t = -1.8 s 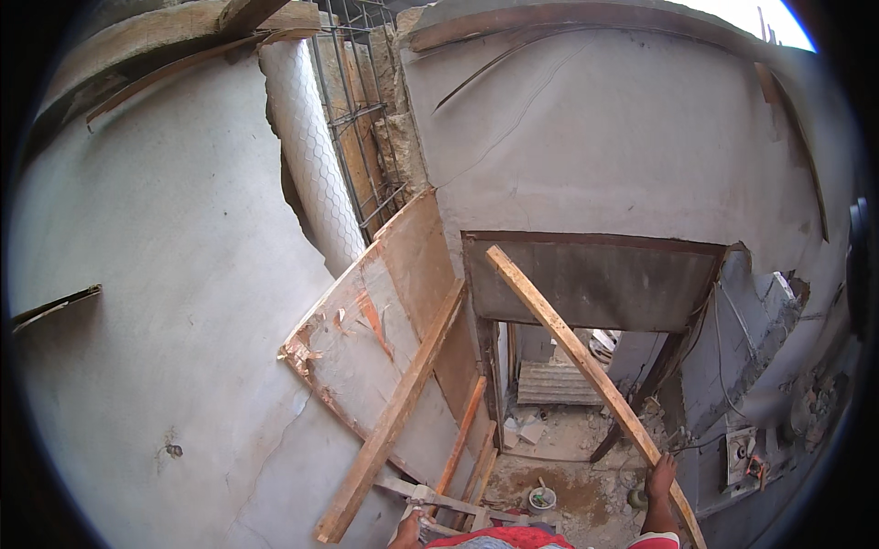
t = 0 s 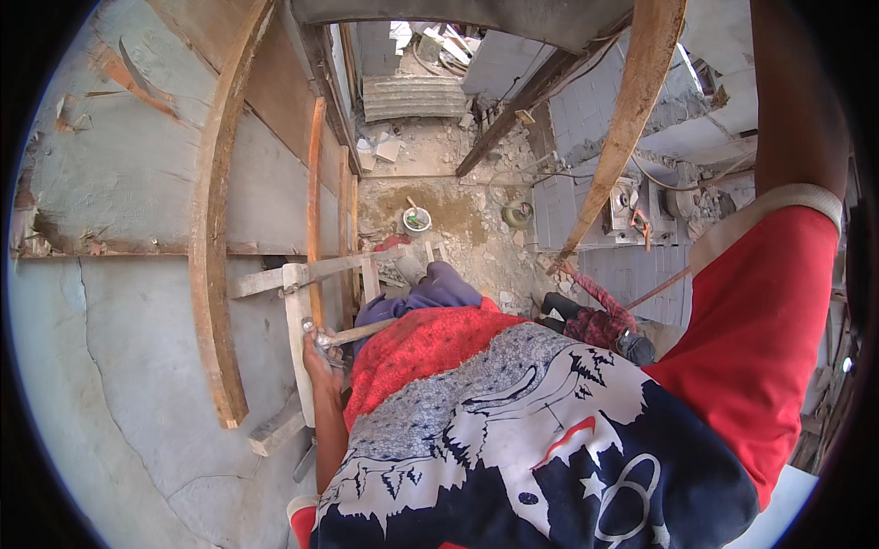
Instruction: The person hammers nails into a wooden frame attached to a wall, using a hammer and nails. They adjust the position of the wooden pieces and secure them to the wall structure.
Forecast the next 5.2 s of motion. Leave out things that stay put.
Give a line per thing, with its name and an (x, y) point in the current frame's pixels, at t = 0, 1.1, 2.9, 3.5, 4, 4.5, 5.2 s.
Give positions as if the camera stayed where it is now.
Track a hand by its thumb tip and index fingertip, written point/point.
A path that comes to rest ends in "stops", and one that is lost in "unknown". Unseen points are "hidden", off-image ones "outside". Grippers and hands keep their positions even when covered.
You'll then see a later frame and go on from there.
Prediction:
long wooden beam: (635, 89) (450, 50) hidden hidden hidden (319, 34) (294, 48)
left hand: (309, 328)/(318, 330) (315, 328)/(323, 329) (320, 339)/(329, 338) stops

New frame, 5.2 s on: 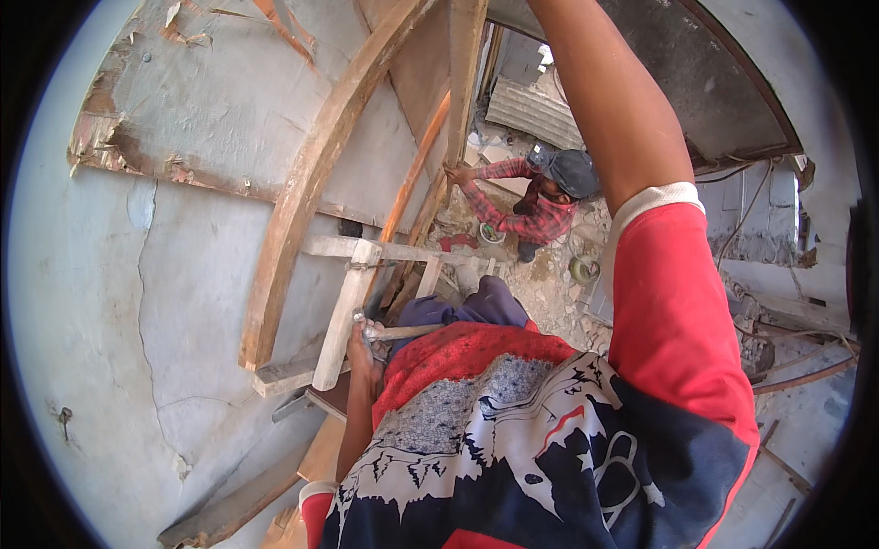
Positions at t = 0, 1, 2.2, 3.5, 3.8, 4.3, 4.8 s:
long wooden beam: (466, 52) (446, 40) outside (410, 48) outside outside outside
claw hammer with wooden handle: (393, 332) (396, 335) hidden (378, 297) (380, 267) (367, 248) (413, 233)
left hand: (360, 320)/(368, 322) (367, 326)/(372, 328) (380, 281)/(388, 284) (392, 294)/(391, 306) (397, 262)/(391, 268) (386, 240)/(390, 253) (412, 225)/(425, 236)

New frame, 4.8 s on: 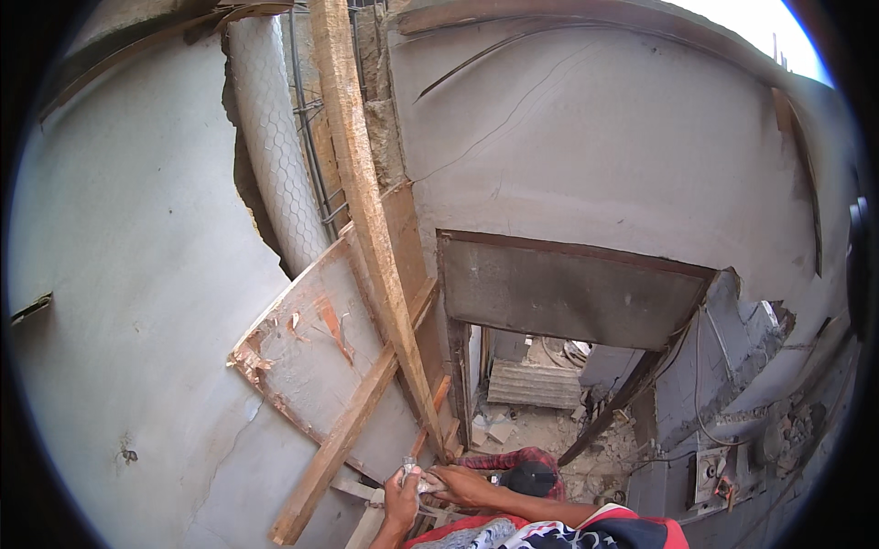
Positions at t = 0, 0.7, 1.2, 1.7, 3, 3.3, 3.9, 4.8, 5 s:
claw hammer with wooden handle: (416, 476) (408, 492) (481, 493) (664, 477) (371, 539) (372, 540) (384, 542) (511, 476) (507, 471)
left hand: (415, 469)/(424, 477) (389, 475)/(399, 476) (455, 273)/(450, 267) (446, 276)/(441, 270) unknown
right hand: (431, 497)/(429, 471) (421, 505)/(415, 490) (487, 503)/(494, 484) (652, 480)/(656, 477) outside/(381, 536) outside/(384, 537) outside/(394, 531) (502, 482)/(520, 478) (500, 478)/(516, 477)

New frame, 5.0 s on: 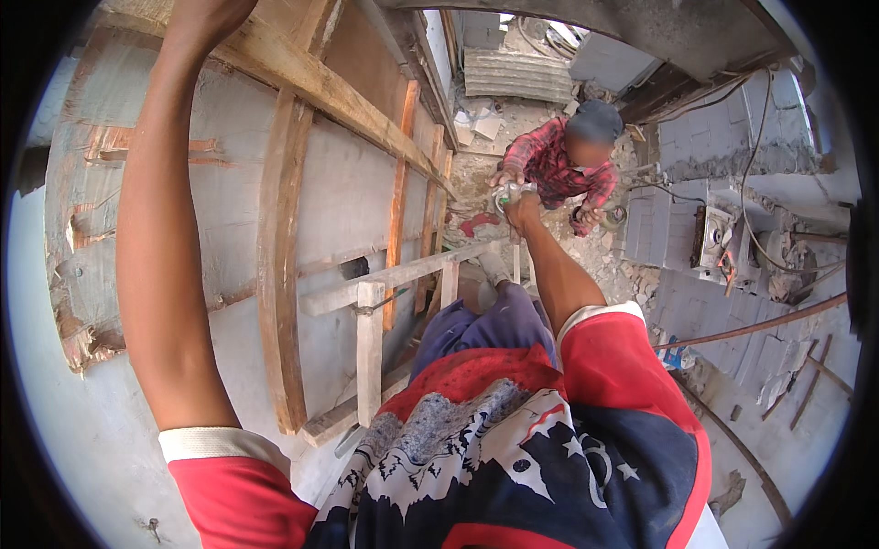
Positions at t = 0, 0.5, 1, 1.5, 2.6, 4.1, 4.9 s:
thin tie wire: hidden (585, 213) (588, 176) outside outside outside outside
right hand: (506, 207)/(523, 202) (572, 212)/(593, 218) (579, 173)/(576, 186) outside outside outside outside

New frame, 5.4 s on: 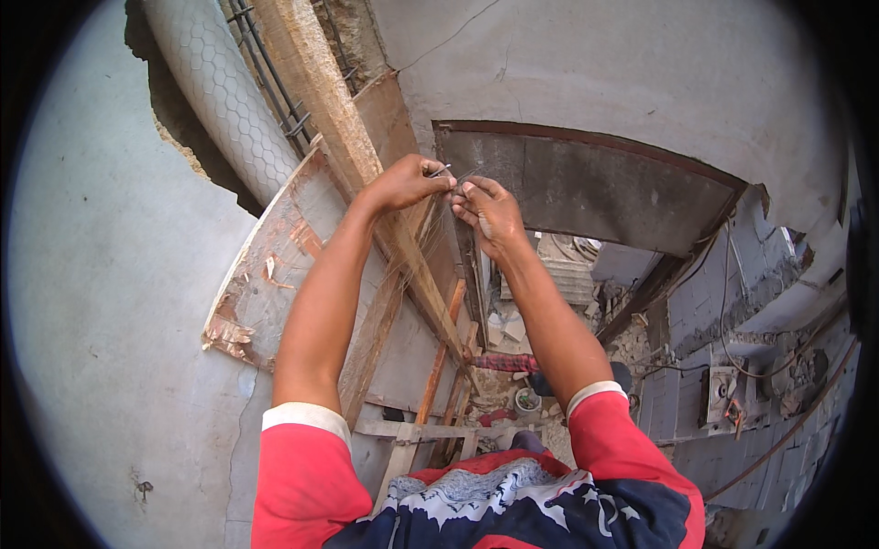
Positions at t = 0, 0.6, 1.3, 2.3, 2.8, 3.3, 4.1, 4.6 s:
bunch of nails: (438, 170) (438, 169) (439, 174) (438, 166) (429, 149) (429, 153) (419, 157) (421, 164)
thin tie wire: (453, 189) (454, 187) (453, 199) (449, 195) (440, 168) (450, 160) (369, 253) (364, 245)
separate strand of tie wire: hidden hidden hidden hidden (725, 266) (735, 361) (549, 349) (554, 378)
left hand: (453, 182)/(447, 192) (451, 182)/(447, 188) (458, 192)/(451, 191) (452, 172)/(448, 189) (443, 153)/(440, 171) (446, 157)/(445, 177) (436, 159)/(438, 172) (445, 161)/(441, 180)
right hand: (464, 184)/(464, 181) (467, 178)/(463, 179) (460, 178)/(465, 187) (486, 188)/(477, 187) (731, 292)/(723, 288) (751, 377)/(742, 368) (545, 348)/(540, 354) (547, 373)/(547, 378)

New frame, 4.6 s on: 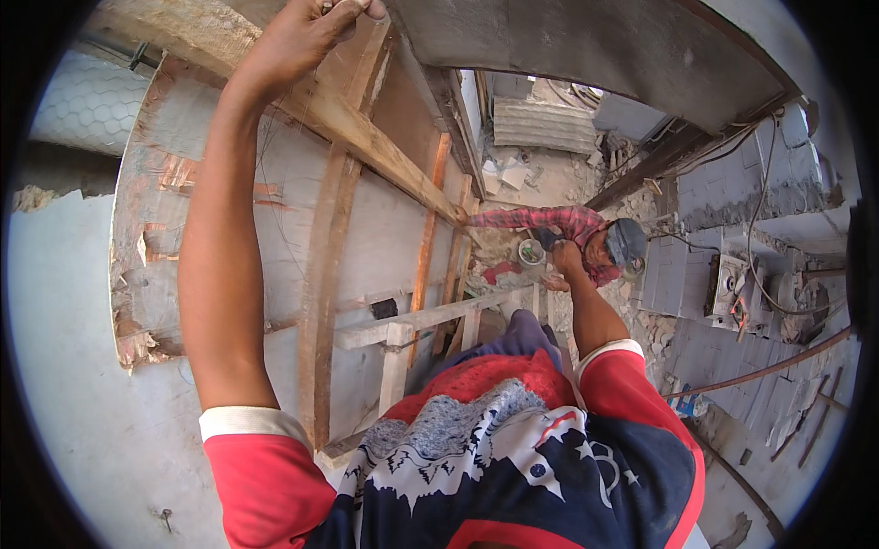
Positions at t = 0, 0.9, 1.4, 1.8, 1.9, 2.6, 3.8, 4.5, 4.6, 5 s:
bunch of nails: (332, 5) (369, 7) outside outside outside outside hidden hidden hidden hidden
thin tie wire: (269, 144) (391, 24) (387, 3) (365, 4) (363, 12) outside outside outside outside outside
left hand: outside/(372, 20) (391, 4)/(398, 31) outside/(377, 13) outside outside outside (146, 30)/(128, 17) (154, 39)/(155, 30) (156, 43)/(157, 36) (168, 41)/(169, 39)
right hand: (552, 241)/(553, 247) (559, 228)/(568, 214) (431, 13)/(426, 18) (426, 84)/(399, 91) (416, 82)/(382, 93) outside unknown

